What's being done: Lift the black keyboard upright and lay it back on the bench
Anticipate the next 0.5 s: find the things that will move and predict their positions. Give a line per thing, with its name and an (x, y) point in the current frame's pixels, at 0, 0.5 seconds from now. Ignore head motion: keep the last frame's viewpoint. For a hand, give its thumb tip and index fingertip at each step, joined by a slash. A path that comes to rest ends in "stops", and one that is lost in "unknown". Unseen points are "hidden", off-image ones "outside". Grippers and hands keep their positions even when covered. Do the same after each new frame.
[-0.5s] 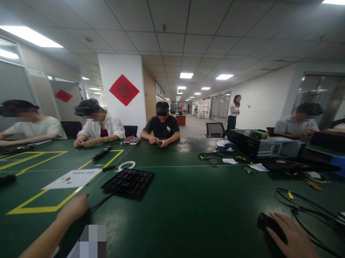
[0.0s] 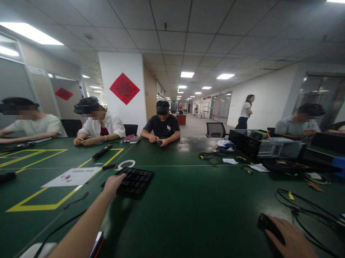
left hand: (123, 176)/(123, 180) (133, 180)/(130, 179)

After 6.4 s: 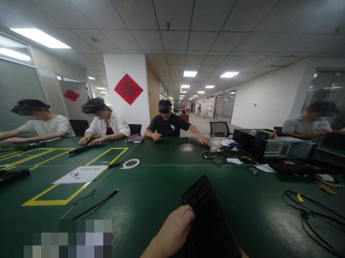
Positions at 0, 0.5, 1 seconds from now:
black keyboard-like grid panel: (209, 224) (208, 223) (194, 208)
left hand: (189, 222)/(196, 225) (194, 238)/(192, 213) (185, 216)/(181, 201)

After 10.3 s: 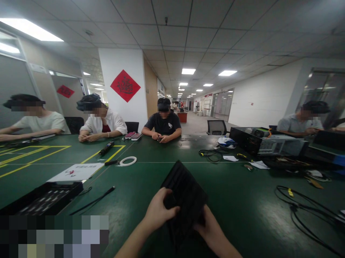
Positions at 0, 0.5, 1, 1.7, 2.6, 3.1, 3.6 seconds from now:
black keyboard-like grid panel: (183, 202) (128, 181) stops
black computer mouse: hidden (191, 217) (193, 217) (265, 217) stops
left hand: (176, 207)/(173, 194) (136, 182)/(129, 187) (128, 190)/(128, 194) (112, 202)/(115, 205) (106, 175)/(106, 168) (133, 180)/(125, 183) (137, 181)/(131, 182)
right hand: (191, 219)/(189, 205) (192, 228)/(188, 207) (194, 226)/(190, 206) (265, 219)/(264, 208) stops

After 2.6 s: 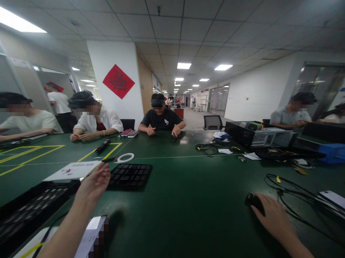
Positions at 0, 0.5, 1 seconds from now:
left hand: (104, 171)/(102, 165) (131, 176)/(123, 179) (135, 176)/(129, 178)

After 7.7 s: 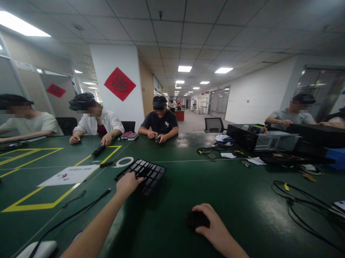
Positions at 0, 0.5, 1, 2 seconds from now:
black keyboard-like grid panel: (141, 176) (129, 178) stops
black computer mouse: (198, 220) (197, 222) (219, 211) (267, 211)
left hand: (143, 178)/(136, 181) (130, 175)/(124, 178) (129, 205)/(135, 203) (120, 207)/(124, 209)
right hand: (199, 231)/(193, 211) (199, 232)/(193, 213) (221, 217)/(215, 202) (267, 211)/(270, 200)

